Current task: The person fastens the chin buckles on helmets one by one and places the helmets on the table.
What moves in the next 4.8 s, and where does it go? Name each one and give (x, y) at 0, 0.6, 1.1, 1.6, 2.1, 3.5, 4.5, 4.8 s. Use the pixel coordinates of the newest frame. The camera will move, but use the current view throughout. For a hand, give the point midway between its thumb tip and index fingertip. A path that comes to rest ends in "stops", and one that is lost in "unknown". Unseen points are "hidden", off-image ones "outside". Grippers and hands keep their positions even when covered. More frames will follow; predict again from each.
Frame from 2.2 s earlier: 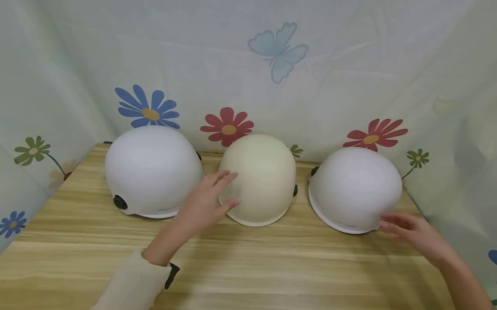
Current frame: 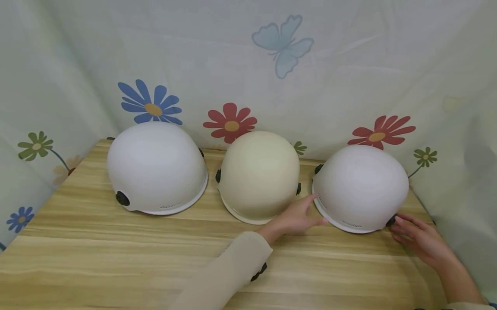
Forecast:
white helmet with black lining and chin strap: (360, 188) (360, 188) (360, 188) (359, 189) (364, 187) (365, 181) (365, 176) (366, 175)
right hand: (389, 215) (389, 213) (389, 213) (388, 214) (397, 208) (400, 195) (391, 182) (393, 185)

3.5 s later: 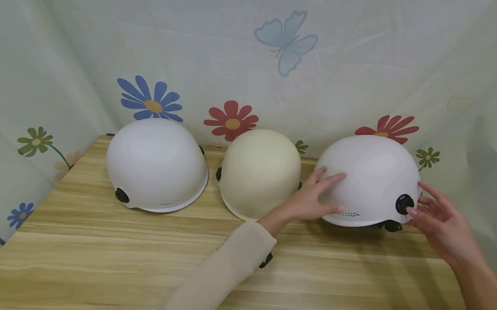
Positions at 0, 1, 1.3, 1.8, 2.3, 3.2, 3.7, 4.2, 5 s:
white helmet with black lining and chin strap: (368, 182) (369, 176) (369, 176) (369, 175) (370, 176) (369, 188) (378, 186) (376, 186) (380, 188)
right hand: (403, 196) (395, 183) (397, 186) (399, 186) (399, 183) (363, 197) (374, 210) (394, 211) (381, 222)

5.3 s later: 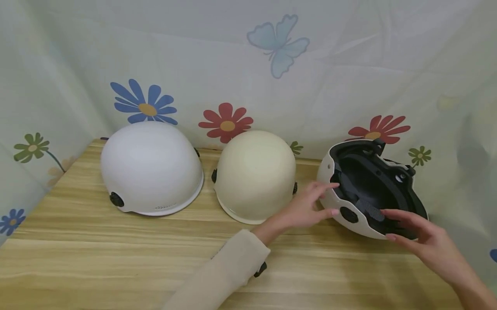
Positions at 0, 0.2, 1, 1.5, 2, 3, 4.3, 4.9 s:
white helmet with black lining and chin strap: (370, 190) (370, 190) (372, 195) (366, 196) (367, 200) (366, 197) (369, 200) (370, 202)
left hand: (330, 195) (330, 196) (328, 197) (314, 195) (313, 196) (315, 195) stops
right hand: (374, 221) (374, 226) (354, 235) (411, 197) unknown

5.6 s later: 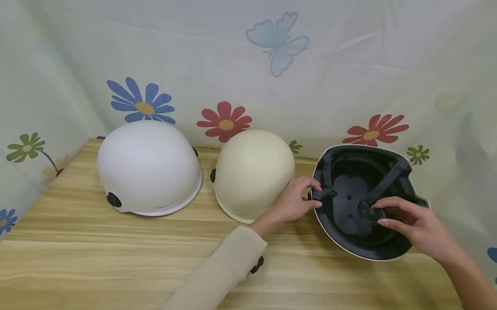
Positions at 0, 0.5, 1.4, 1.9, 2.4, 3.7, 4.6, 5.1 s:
white helmet with black lining and chin strap: (367, 201) (367, 209) (368, 208) (370, 206) (369, 208) (355, 200) (357, 203) (356, 204)
left hand: (314, 196) (317, 198) (325, 195) (329, 194) (337, 193) (319, 201) (312, 203) (310, 203)
right hand: (369, 212) (363, 213) (377, 211) (382, 195) (378, 197) stops

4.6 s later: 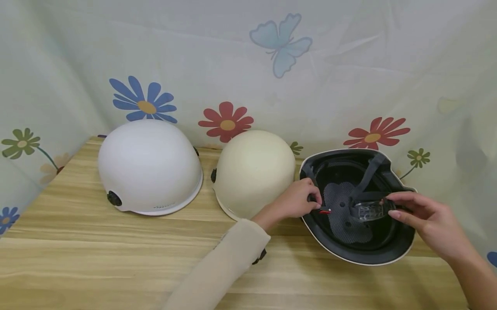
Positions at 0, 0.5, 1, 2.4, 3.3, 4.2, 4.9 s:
left hand: (312, 204) (310, 205) (309, 206) (324, 172) (328, 179) (337, 184) (337, 179)
right hand: (379, 203) (377, 202) (376, 203) (383, 184) (359, 194) (355, 193) (355, 190)

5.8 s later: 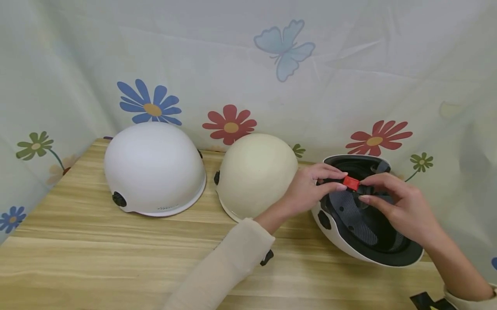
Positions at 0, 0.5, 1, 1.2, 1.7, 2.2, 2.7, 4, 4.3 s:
left hand: (338, 180) (336, 179) (340, 178) (338, 178) (340, 187) (324, 186) (312, 200) stops
right hand: (354, 192) (351, 192) (350, 188) (352, 188) (359, 193) (360, 206) (344, 234) (336, 231) (338, 224)

